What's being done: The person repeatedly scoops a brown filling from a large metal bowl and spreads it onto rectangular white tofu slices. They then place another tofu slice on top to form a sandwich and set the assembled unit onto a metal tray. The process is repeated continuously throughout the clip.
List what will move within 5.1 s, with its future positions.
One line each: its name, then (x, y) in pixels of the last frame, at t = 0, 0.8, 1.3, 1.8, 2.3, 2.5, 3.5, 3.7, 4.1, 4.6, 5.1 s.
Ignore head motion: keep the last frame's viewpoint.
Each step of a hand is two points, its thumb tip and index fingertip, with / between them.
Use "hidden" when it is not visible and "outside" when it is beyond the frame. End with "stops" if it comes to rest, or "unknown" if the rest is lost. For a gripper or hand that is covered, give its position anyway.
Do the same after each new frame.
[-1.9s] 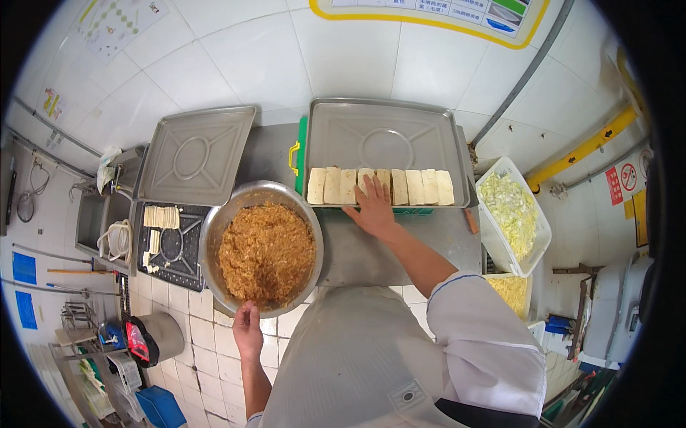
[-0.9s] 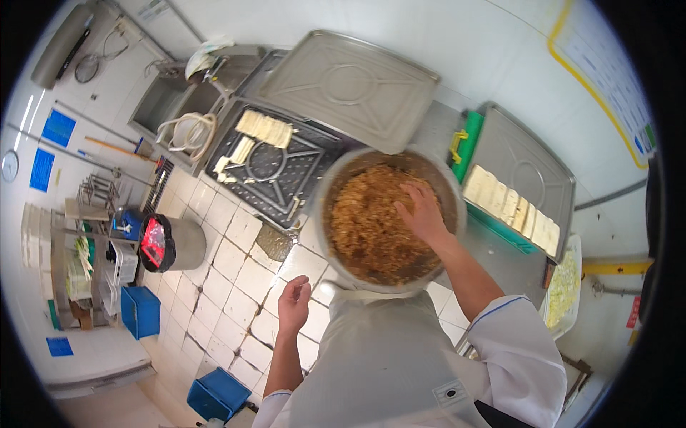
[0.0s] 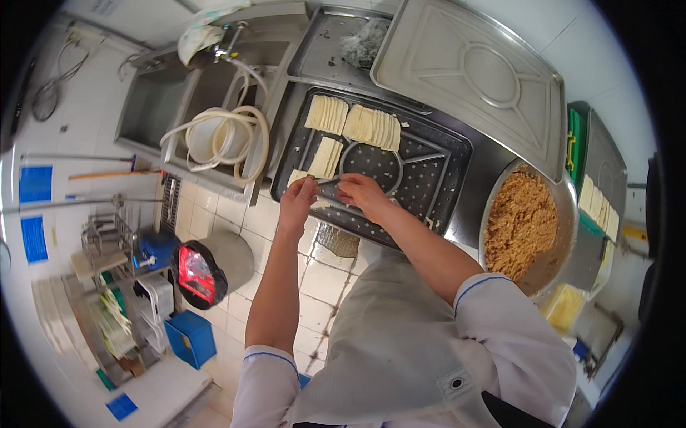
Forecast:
white tofu slice: (331, 159) (332, 163) (334, 160) (314, 146) (443, 184) (491, 222) (551, 254) (560, 248) (564, 251) (554, 237) (538, 226)
left hand: (310, 180)/(314, 179) (318, 149)/(330, 150) (314, 144)/(330, 147) (294, 135)/(313, 132) (411, 156)/(446, 153) (469, 193)/(493, 194) (549, 234)/(562, 237) (554, 234)/(569, 238) (560, 225)/(574, 234) (546, 206)/(562, 212) (528, 196)/(546, 201)
right hand: (340, 183)/(338, 179) (333, 169)/(345, 170) (317, 164)/(331, 158) (324, 170)/(336, 153) (517, 269)/(518, 267) (504, 269)/(505, 268) (558, 262)/(580, 247) (543, 267)/(574, 248) (539, 276)/(576, 256) (491, 268)/(491, 264) (483, 266)/(485, 263)

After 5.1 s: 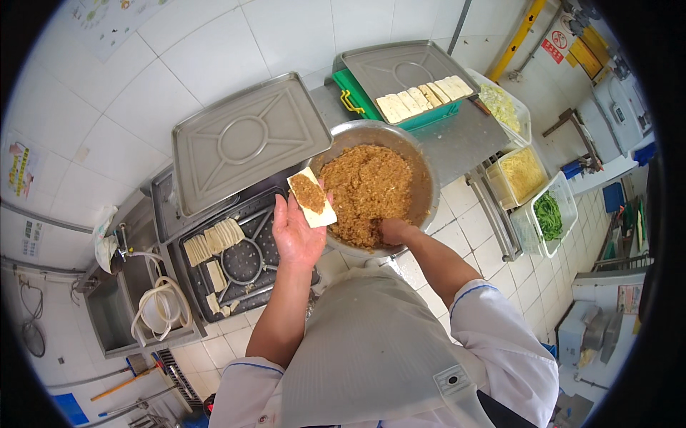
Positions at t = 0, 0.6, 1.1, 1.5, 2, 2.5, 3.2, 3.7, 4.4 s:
white tofu slice: (312, 197) (335, 200) (336, 191) (349, 189) (363, 204) (366, 212) (355, 194) (287, 243) (185, 327)
left hand: (275, 196)/(304, 177) (303, 192)/(331, 178) (302, 187)/(333, 169) (307, 187)/(343, 168) (323, 193)/(362, 179) (326, 194)/(366, 184) (339, 192)/(357, 174) (260, 246)/(279, 225) (176, 332)/(179, 318)
right hand: (384, 240)/(386, 236) (351, 210)/(346, 203) (353, 235)/(346, 214) (349, 220)/(373, 172) (361, 194)/(372, 165) (368, 182)/(370, 164) (367, 215)/(369, 174) (374, 206)/(381, 192) (234, 272)/(245, 264)

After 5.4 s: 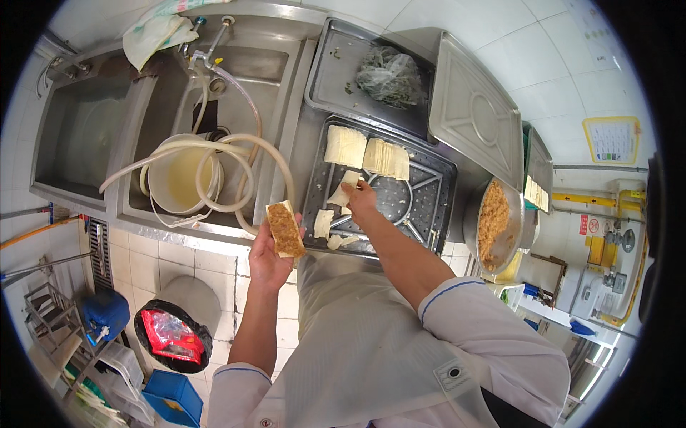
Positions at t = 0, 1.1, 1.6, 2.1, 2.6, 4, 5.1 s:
white tofu slice: (344, 189) (465, 244) (517, 275) (547, 252) (550, 219) (544, 201) (546, 203)
left hand: (260, 225)/(279, 209) (440, 221)/(452, 223) (504, 254)/(504, 255) (542, 241)/(539, 238) (547, 208)/(543, 204) (538, 193)/(536, 188) (528, 182)/(526, 179)
right hand: (342, 184)/(348, 182) (462, 239)/(461, 229) (506, 280)/(504, 271) (536, 257)/(534, 252) (545, 223)/(542, 218) (540, 210)/(542, 206) (529, 207)/(532, 201)

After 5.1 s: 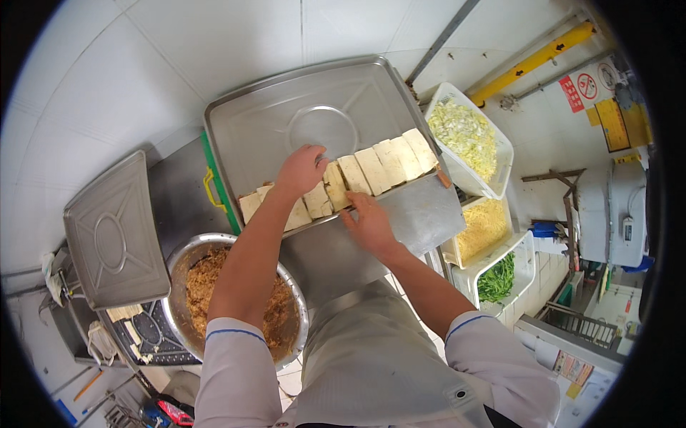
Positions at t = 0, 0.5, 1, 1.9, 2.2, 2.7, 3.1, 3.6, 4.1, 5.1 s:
left hand: (324, 162)/(321, 156) (332, 160)/(326, 163) (345, 164)/(339, 160) (403, 176)/(403, 143) (417, 172)/(412, 137) (415, 172)/(412, 135) (322, 251)/(297, 228) (237, 374)/(224, 365) (202, 399)/(196, 396) (143, 326)/(143, 322)
right hand: (344, 211)/(350, 191) (334, 209)/(341, 193) (347, 211)/(352, 194) (424, 167)/(435, 151) (430, 159)/(421, 164) (422, 164)/(417, 166) (435, 174)/(433, 169) (271, 301)/(270, 291) (197, 365)/(196, 352) (156, 323)/(161, 322)

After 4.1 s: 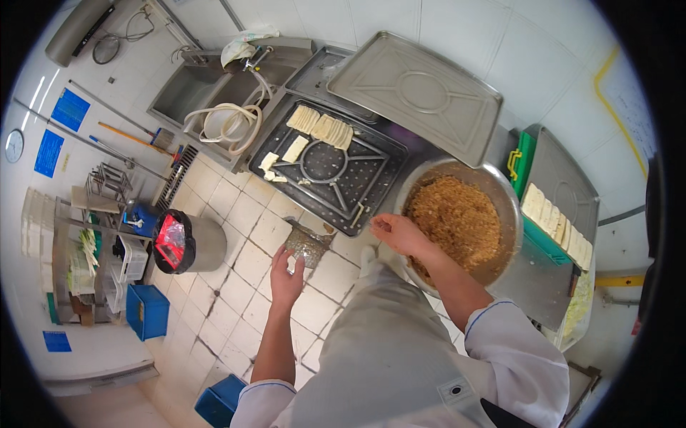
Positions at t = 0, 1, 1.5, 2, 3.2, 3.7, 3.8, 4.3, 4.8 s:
white tofu slice: (295, 149) (295, 149) (301, 154) (294, 147) (299, 146) (296, 142) (291, 135) (272, 104) (320, 99)
left hand: (302, 258)/(293, 250) (299, 159)/(298, 157) (301, 161)/(303, 160) (294, 141)/(296, 134) (295, 150)/(303, 154) (290, 143)/(305, 151) (287, 140)/(304, 149) (258, 114)/(287, 114) (270, 89)/(320, 88)
right hand: (372, 229)/(374, 222) (330, 170)/(331, 175) (311, 169)/(319, 173) (310, 151)/(318, 153) (304, 165)/(316, 170) (298, 158)/(310, 159) (293, 153)/(304, 153) (340, 164)/(348, 161) (469, 264)/(477, 259)

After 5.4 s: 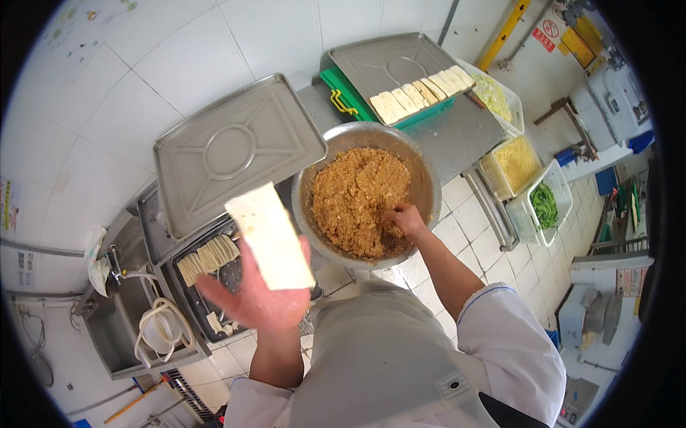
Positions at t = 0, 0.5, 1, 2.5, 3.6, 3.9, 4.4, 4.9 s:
white tofu slice: (270, 238) (307, 215) (345, 165) (319, 215) (322, 194) (318, 193) (302, 203) (304, 209)
left hand: (198, 279)/(250, 210) (230, 251)/(285, 190) (364, 220)/(336, 168) (300, 204)/(305, 184) (291, 203)/(318, 169) (295, 195)/(310, 168) (277, 198)/(285, 174) (279, 203)/(286, 179)
right hand: (385, 214)/(386, 212) (381, 204)/(386, 199) (367, 171)/(333, 151) (373, 224)/(374, 221) (318, 233)/(326, 186) (317, 246)/(318, 199) (373, 224)/(376, 218) (366, 237)/(367, 233)

